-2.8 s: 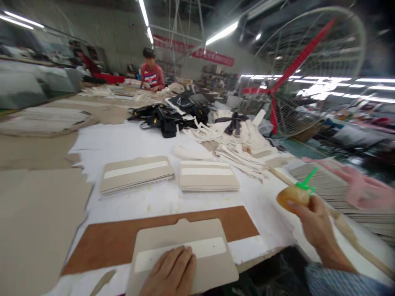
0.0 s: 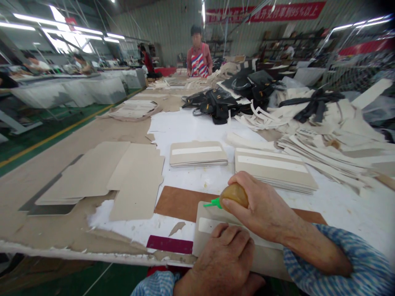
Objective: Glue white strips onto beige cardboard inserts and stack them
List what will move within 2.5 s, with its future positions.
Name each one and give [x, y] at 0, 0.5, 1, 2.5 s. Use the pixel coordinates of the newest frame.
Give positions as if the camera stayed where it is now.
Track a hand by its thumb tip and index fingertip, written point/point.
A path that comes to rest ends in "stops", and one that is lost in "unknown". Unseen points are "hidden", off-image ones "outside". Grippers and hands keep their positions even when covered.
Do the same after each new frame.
glue bottle with green nozzle: [233, 197] [231, 197] [245, 197] [342, 222]
left hand: [268, 286]/[255, 247] [268, 287]/[255, 245] [268, 289]/[254, 246] [266, 278]/[255, 243]
right hand: [228, 197]/[231, 190] [226, 197]/[228, 189] [240, 195]/[242, 189] [328, 215]/[331, 214]

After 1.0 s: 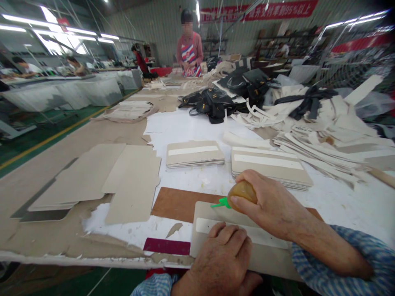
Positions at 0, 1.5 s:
glue bottle with green nozzle: [241, 196] [335, 218]
left hand: [266, 286]/[251, 245] [263, 276]/[252, 241]
right hand: [235, 194]/[237, 188] [322, 211]/[325, 210]

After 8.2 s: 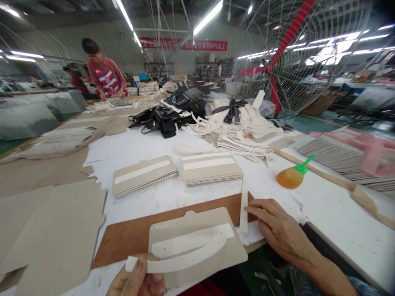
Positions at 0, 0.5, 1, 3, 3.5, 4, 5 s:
white strip: hidden hidden [184, 252] [193, 222] stops
white strip: [244, 206] [261, 210] [268, 211] hidden hidden [269, 201] [269, 201]
right hand: [260, 216]/[245, 209] [257, 216]/[250, 218] [252, 209]/[243, 201] unknown

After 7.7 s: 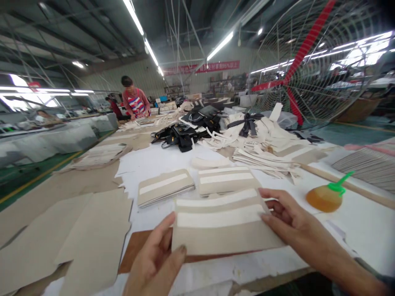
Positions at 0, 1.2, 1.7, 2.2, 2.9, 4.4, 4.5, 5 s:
glue bottle with green nozzle: [325, 197] [325, 197] [325, 197] [325, 197] [325, 197] [330, 192] [332, 192] [257, 230]
beige cardboard insert: [223, 222] [227, 181] stops
beige cardboard insert: [165, 184] [165, 184] [168, 184] [161, 185] [216, 265] [210, 268] stops
white strip: [217, 200] [224, 172] stops
left hand: [183, 243]/[178, 215] [150, 192]/[144, 186] unknown
right hand: [262, 210]/[256, 193] [204, 183]/[199, 178] [184, 179]/[186, 176] [178, 169]/[178, 163] [257, 255]/[254, 250] [321, 193]/[328, 185] [323, 196]/[321, 186] [255, 215]/[250, 212]

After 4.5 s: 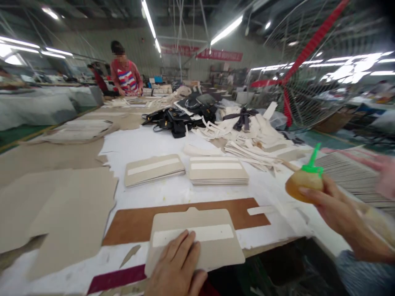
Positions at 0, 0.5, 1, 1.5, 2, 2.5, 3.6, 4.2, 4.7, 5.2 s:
glue bottle with green nozzle: [304, 184] [237, 212] [190, 208] [177, 210] [172, 209] [170, 204] [186, 200] [185, 200] [188, 200] [201, 198]
left hand: [198, 270]/[198, 246] [209, 278]/[201, 249] [212, 279]/[201, 249] [212, 281]/[201, 250] [212, 279]/[200, 249] stops
right hand: [297, 187]/[296, 179] [241, 198]/[235, 197] [191, 202]/[195, 195] [178, 214]/[184, 200] [177, 213]/[178, 202] [175, 206]/[175, 199] [189, 204]/[189, 195] [187, 204]/[188, 195] [190, 204]/[190, 195] [202, 202]/[203, 194]

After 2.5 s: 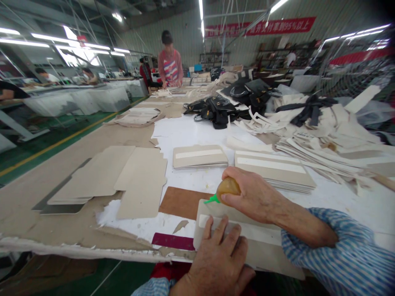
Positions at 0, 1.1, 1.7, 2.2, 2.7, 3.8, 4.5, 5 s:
glue bottle with green nozzle: [228, 190] [243, 190] [242, 190] [246, 190] [261, 192] [305, 202] [315, 206] [324, 209]
left hand: [257, 274]/[245, 241] [258, 273]/[245, 240] [254, 269]/[246, 239] [256, 271]/[246, 239] [257, 271]/[245, 240] [249, 266]/[245, 239] [253, 266]/[246, 239] [255, 268]/[245, 240]
right hand: [225, 193]/[225, 186] [240, 195]/[241, 186] [239, 195]/[240, 186] [242, 195]/[243, 186] [257, 197]/[258, 189] [296, 204]/[301, 200] unknown

